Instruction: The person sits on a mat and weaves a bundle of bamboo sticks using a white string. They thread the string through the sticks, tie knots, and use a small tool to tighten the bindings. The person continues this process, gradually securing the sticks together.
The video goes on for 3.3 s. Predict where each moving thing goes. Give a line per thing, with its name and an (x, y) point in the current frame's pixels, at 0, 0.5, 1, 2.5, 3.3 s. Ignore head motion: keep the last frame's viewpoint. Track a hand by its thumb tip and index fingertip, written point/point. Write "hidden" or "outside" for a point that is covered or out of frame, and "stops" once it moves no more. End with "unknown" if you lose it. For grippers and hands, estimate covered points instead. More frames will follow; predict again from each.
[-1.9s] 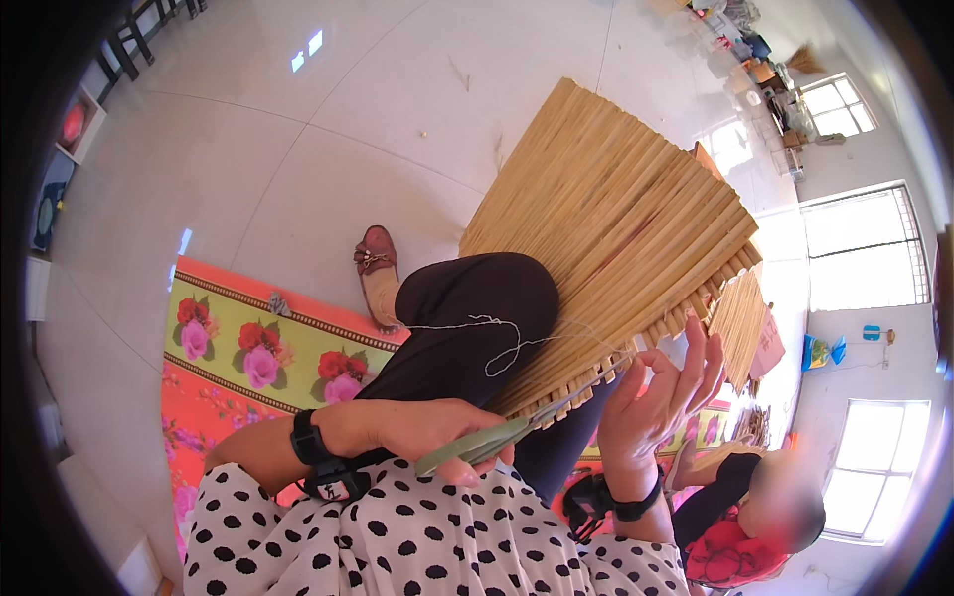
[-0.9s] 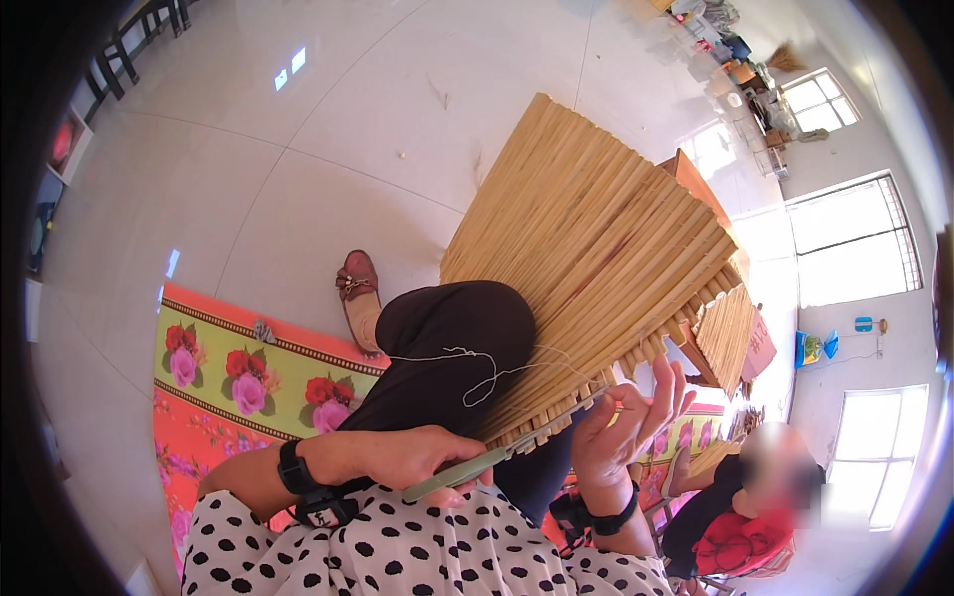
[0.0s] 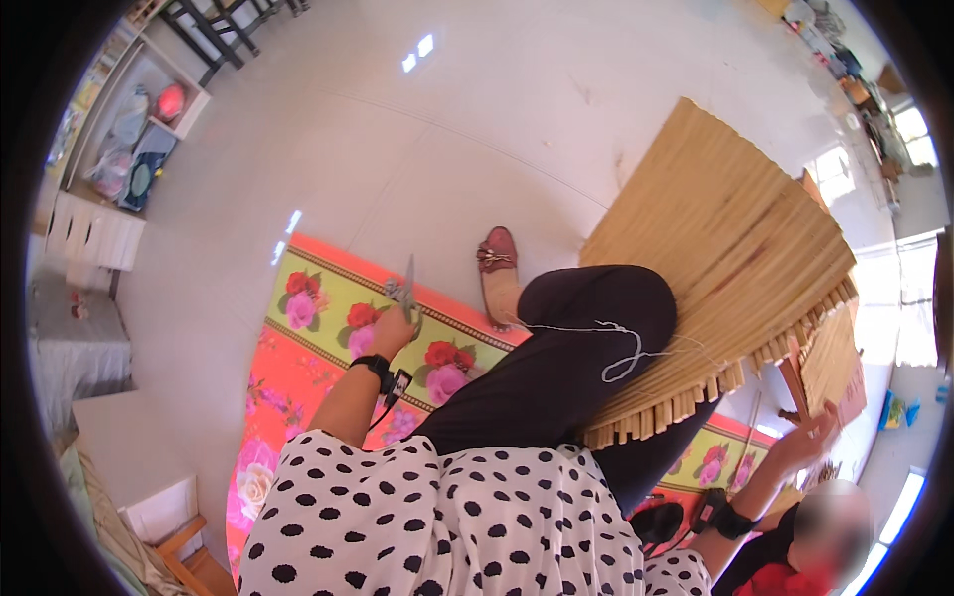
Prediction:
green-handled scissors: (408, 295) (412, 304) (415, 317) stops
white string: (629, 343) (629, 343) (636, 354) (623, 350) (710, 393)
left hand: (419, 320)/(404, 315) (428, 324)/(419, 322) (604, 329)/(610, 325) (523, 322)/(515, 317) (652, 406)/(658, 401)
right hand: (825, 411)/(820, 412) (783, 390)/(779, 407) (774, 371)/(773, 378) (782, 377)/(786, 373) (673, 418)/(680, 410)

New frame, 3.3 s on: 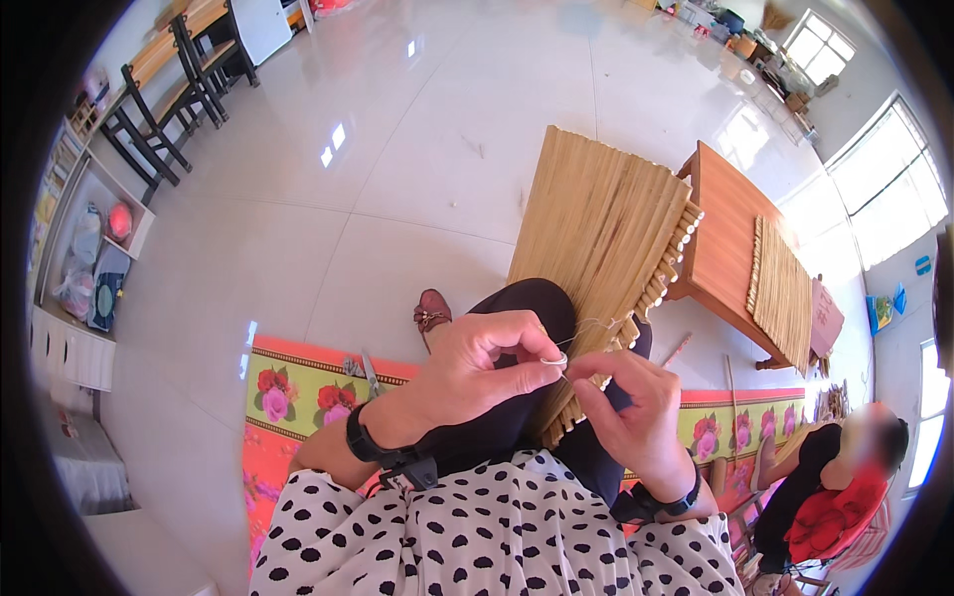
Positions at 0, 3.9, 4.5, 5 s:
white string: (574, 340) hidden (597, 351) (604, 353)
right hand: (578, 382)/(583, 374) (588, 348)/(617, 318) (596, 360)/(620, 346) (600, 364)/(624, 341)

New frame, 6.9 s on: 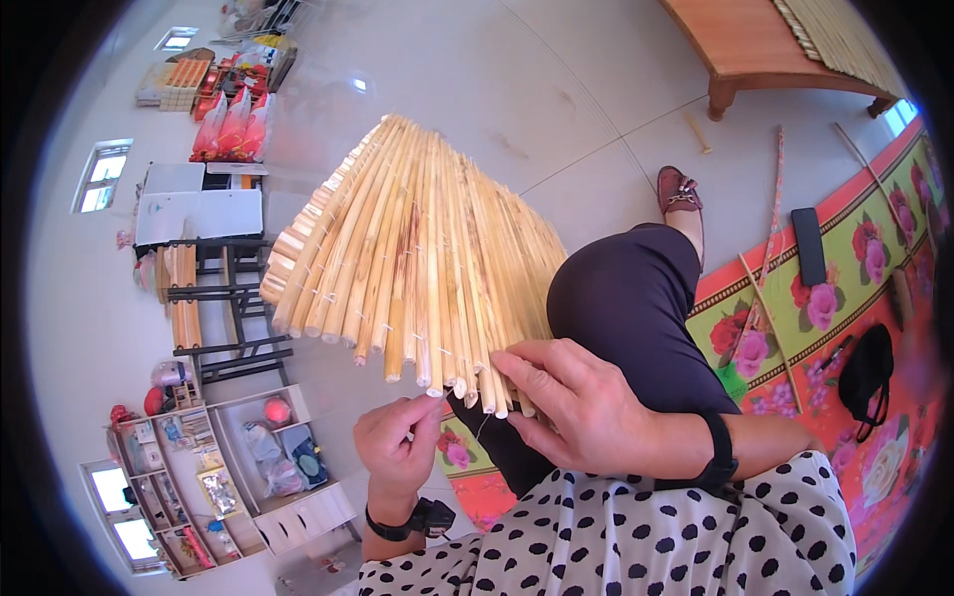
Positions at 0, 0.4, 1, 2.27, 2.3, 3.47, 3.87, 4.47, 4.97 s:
woven bamboo stick panel: (425, 261) (429, 252) (486, 229) (502, 203) (502, 203) (502, 203) (501, 203) (465, 220) (404, 245)
white string: (483, 422) (482, 425) (510, 369) (518, 307) (518, 307) (515, 312) (516, 311) (480, 373) (468, 404)
left hand: (435, 405)/(436, 397) (437, 409)/(436, 399) (486, 360)/(487, 346) (507, 342)/(492, 327) (507, 343)/(493, 327) (504, 349)/(493, 328) (504, 350)/(494, 329) (471, 345)/(460, 344) (438, 369)/(437, 358)
right hand: (524, 417)/(504, 353) (530, 417)/(507, 355) (568, 351)/(556, 292) (584, 323)/(587, 267) (584, 324)/(587, 268) (584, 325)/(592, 272) (583, 326)/(588, 273) (557, 355)/(532, 298) (511, 386)/(477, 326)

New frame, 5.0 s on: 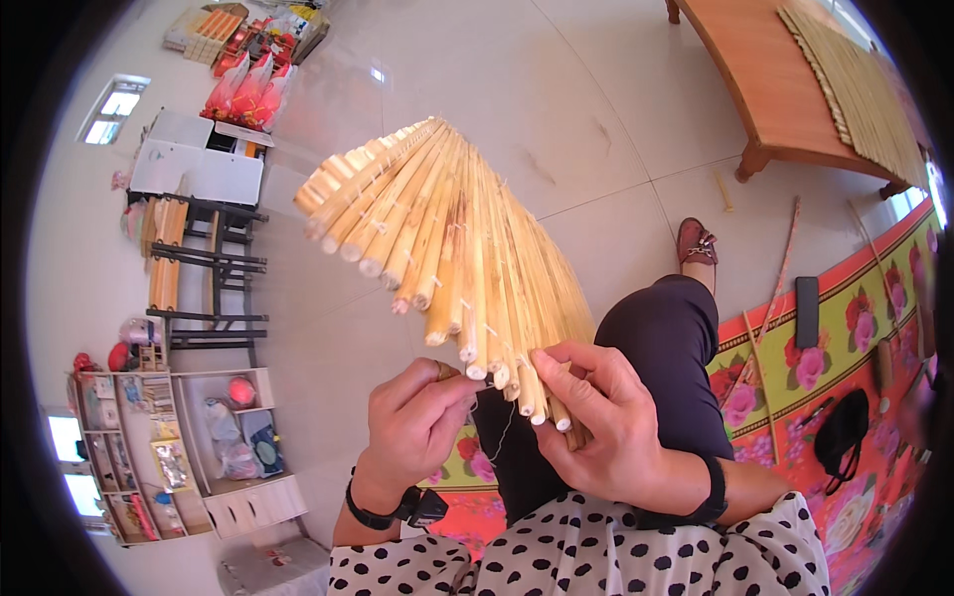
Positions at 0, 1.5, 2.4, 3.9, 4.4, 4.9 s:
white string: (502, 432) (511, 436) (487, 414) (513, 430) stops
left hand: (471, 392)/(476, 381) (481, 401)/(474, 384) (476, 401)/(488, 381) (488, 390)/(493, 381) stops

